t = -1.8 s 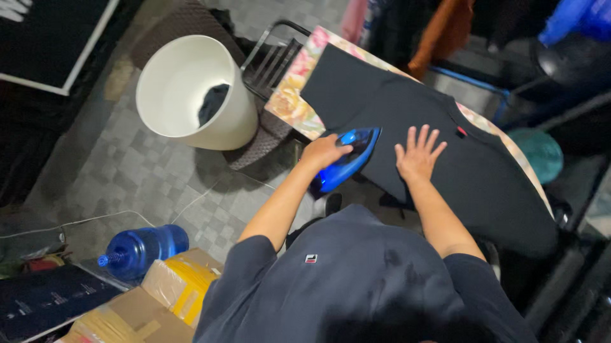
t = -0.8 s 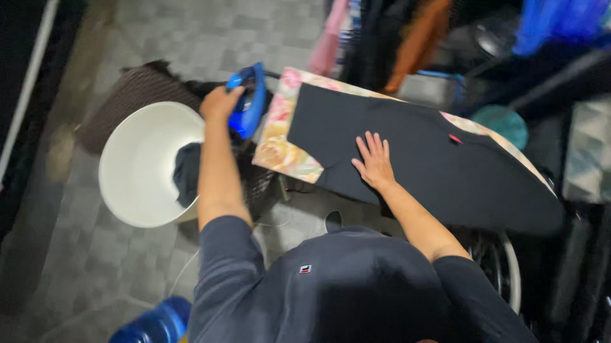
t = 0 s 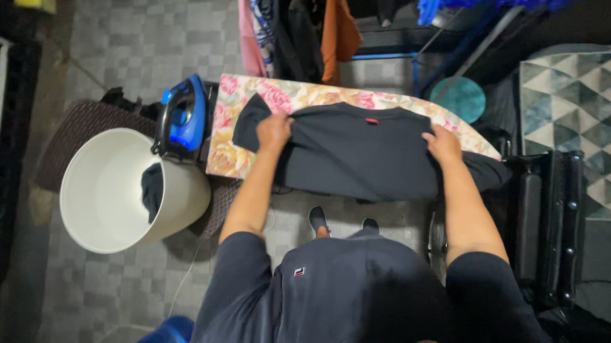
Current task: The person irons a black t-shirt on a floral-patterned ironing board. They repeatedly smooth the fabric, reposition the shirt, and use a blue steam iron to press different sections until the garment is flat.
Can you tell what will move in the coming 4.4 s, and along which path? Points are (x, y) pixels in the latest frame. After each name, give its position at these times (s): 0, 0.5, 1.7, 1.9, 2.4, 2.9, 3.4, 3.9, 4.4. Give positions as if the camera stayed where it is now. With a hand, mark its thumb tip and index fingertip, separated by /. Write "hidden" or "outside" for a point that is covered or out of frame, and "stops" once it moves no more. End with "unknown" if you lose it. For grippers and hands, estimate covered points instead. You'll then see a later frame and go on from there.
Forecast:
blue steam iron: (183, 119) (183, 119) (183, 119) (183, 119) (183, 119) (183, 119) (183, 119) (209, 128) (172, 148)
black t-shirt: (363, 152) (320, 152) (320, 158) (320, 159) (325, 149) (334, 151) (332, 153) (350, 142) (350, 142)
left hand: (292, 120)/(286, 119) (252, 119)/(243, 108) (316, 119)/(316, 111) (314, 120)/(314, 112) (311, 108)/(305, 103) (329, 113)/(316, 93) (318, 154)/(310, 138) (205, 130)/(190, 124) (185, 153)/(178, 144)
right hand: (423, 135)/(432, 126) (410, 112)/(419, 108) (417, 155)/(425, 153) (421, 161)/(423, 154) (422, 130)/(434, 136) (434, 133)/(446, 140) (404, 135)/(428, 117) (274, 174)/(266, 153) (280, 161)/(272, 136)

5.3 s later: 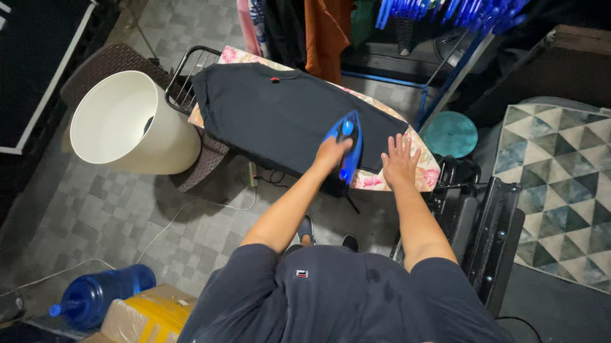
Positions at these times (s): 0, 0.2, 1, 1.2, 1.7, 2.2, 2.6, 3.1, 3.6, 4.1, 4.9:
blue steam iron: (345, 148) (359, 126) (365, 136) (366, 149) (373, 154) (389, 145) (315, 183) (295, 128) (223, 157) (127, 105) (162, 77)
black t-shirt: (286, 119) (286, 119) (286, 119) (286, 119) (286, 119) (286, 119) (286, 119) (286, 119) (286, 119) (286, 119) (264, 133)
left hand: (351, 140)/(344, 140) (363, 114)/(358, 119) (364, 127)/(359, 126) (362, 145)/(352, 140) (368, 151)/(360, 148) (390, 139)/(380, 137) (312, 176)/(312, 179) (307, 117)/(304, 124) (248, 141)/(248, 146) (176, 102)/(174, 107) (202, 82)/(199, 86)
right hand: (383, 155)/(392, 137) (385, 159)/(396, 141) (390, 158)/(402, 141) (393, 157)/(404, 141) (400, 161)/(409, 143) (410, 154)/(419, 138) (387, 146)/(402, 128) (333, 154)/(341, 135) (337, 137)/(349, 119) (248, 116)/(248, 90) (317, 94)/(327, 92)

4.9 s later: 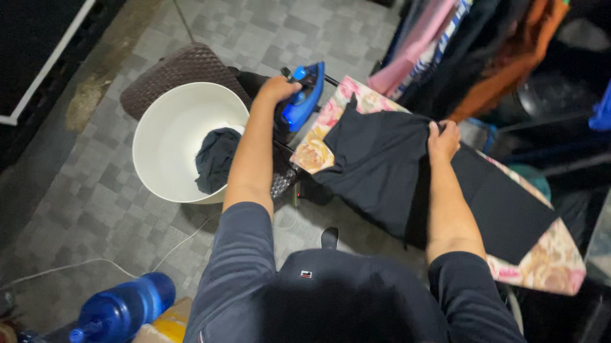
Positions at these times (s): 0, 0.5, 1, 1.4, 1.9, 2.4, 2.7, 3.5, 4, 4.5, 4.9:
blue steam iron: (302, 97) (266, 78) stops
black t-shirt: (420, 181) (416, 170) (410, 160) (404, 170) (421, 159) (440, 166) (426, 167) (413, 157) (404, 168) (413, 158) (410, 171)
left hand: (299, 87)/(288, 88) (335, 136)/(321, 132) (338, 141)/(321, 140) (346, 125)/(347, 117) (354, 130)/(340, 127) (386, 119)/(387, 117) (376, 95)/(372, 94) (331, 132)/(314, 116) (324, 169)/(315, 166) (347, 85)/(333, 83) (361, 84)/(354, 79)
right hand: (432, 123)/(443, 121) (448, 198)/(454, 219) (416, 201)/(427, 211) (452, 191)/(452, 188) (466, 190)/(474, 190) (554, 203)/(551, 204) (499, 174)/(496, 176) (492, 182)/(499, 179) (451, 220)/(457, 209) (502, 161)/(500, 167) (522, 164)/(523, 164)

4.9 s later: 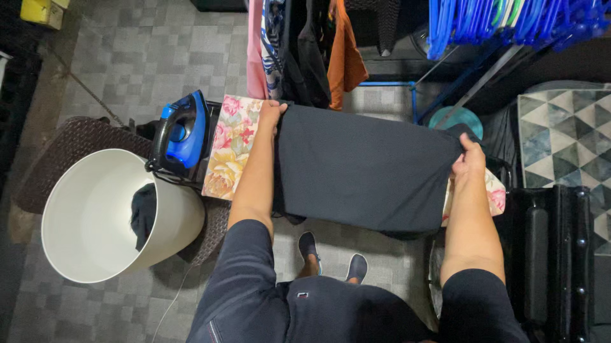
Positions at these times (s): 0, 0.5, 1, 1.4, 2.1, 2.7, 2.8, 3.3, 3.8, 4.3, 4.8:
blue steam iron: (180, 133) (180, 133) (180, 133) (180, 133) (190, 130) (248, 162) (272, 182) (288, 137) (278, 152) (303, 190) (323, 148)
black t-shirt: (365, 169) (362, 165) (354, 180) (339, 205) (362, 177) stops
left hand: (287, 104)/(279, 101) (272, 114)/(265, 121) (257, 178)/(253, 181) (233, 195)/(230, 198) (183, 139)/(169, 135) (236, 159)/(226, 158) (266, 178)/(257, 169) (287, 129)/(272, 130) (276, 143)/(261, 143) (302, 181)/(287, 178) (324, 137)/(307, 134)
right hand: (460, 131)/(462, 130) (453, 140)/(457, 147) (438, 190)/(446, 191) (437, 217)/(458, 217) (323, 191)/(328, 167) (330, 193)/(338, 171) (333, 193)/(340, 171) (340, 192)/(349, 168) (338, 189)/(348, 165) (353, 182)/(364, 160) (369, 181)/(384, 159)

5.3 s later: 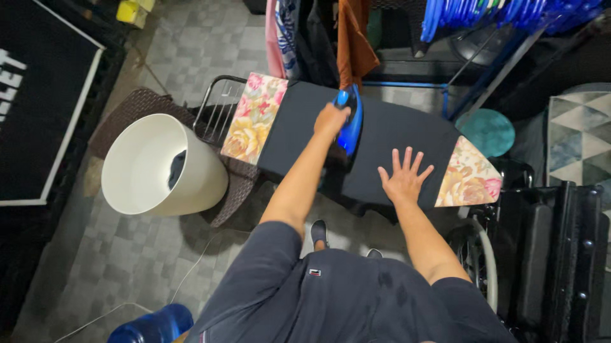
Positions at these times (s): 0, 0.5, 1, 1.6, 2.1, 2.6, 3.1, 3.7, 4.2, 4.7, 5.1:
blue steam iron: (347, 122) (345, 179) (373, 115) (368, 185) (402, 120) (420, 141) (428, 164) (351, 213) (219, 135) (229, 114) (208, 112)
left hand: (349, 108)/(335, 109) (344, 175)/(329, 171) (375, 102)/(363, 107) (361, 182)/(346, 179) (398, 112)/(382, 110) (411, 132)/(397, 125) (411, 164)/(411, 146) (346, 207)/(357, 192) (243, 132)/(229, 121) (251, 117)/(235, 110) (295, 141)/(286, 132)
right hand: (380, 169)/(396, 149) (383, 167)/(396, 149) (390, 168)/(405, 149) (420, 163)/(435, 147) (424, 166)/(438, 150) (422, 168)/(439, 153) (483, 178)/(478, 168) (422, 171)/(437, 159) (322, 177)/(329, 154) (319, 183)/(318, 162) (433, 175)/(464, 176)

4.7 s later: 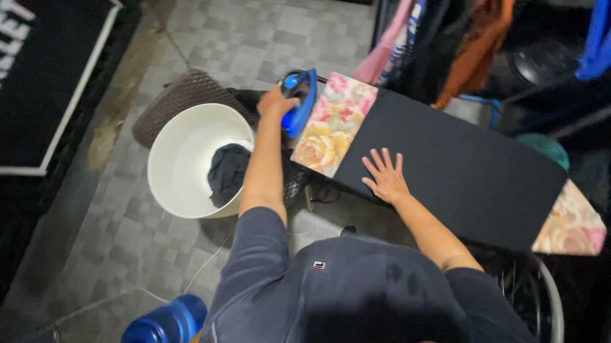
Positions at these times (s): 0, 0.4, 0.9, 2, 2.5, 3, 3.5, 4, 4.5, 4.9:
blue steam iron: (298, 103) (283, 100) (283, 100) (283, 100) (283, 100) (283, 100) (283, 100) (289, 97) (363, 131) (369, 120)
black t-shirt: (449, 171) (449, 171) (422, 162) (422, 139) (418, 155) (424, 158) (438, 156) stops
left hand: (297, 102)/(279, 94) (340, 133)/(330, 123) (347, 124)/(343, 121) (333, 103)/(323, 101) (326, 130)/(318, 130) (329, 138)/(322, 133) (301, 109)/(292, 98) (288, 93)/(277, 91) (354, 124)/(346, 122) (364, 107)/(350, 108)
right hand: (364, 180)/(365, 158) (483, 183)/(517, 187) (502, 173)/(509, 173) (514, 158)/(515, 156) (478, 197)/(490, 203) (497, 210)/(519, 218) (373, 156)/(379, 136) (374, 158)/(380, 138) (389, 153)/(401, 133) (388, 154)/(400, 134)

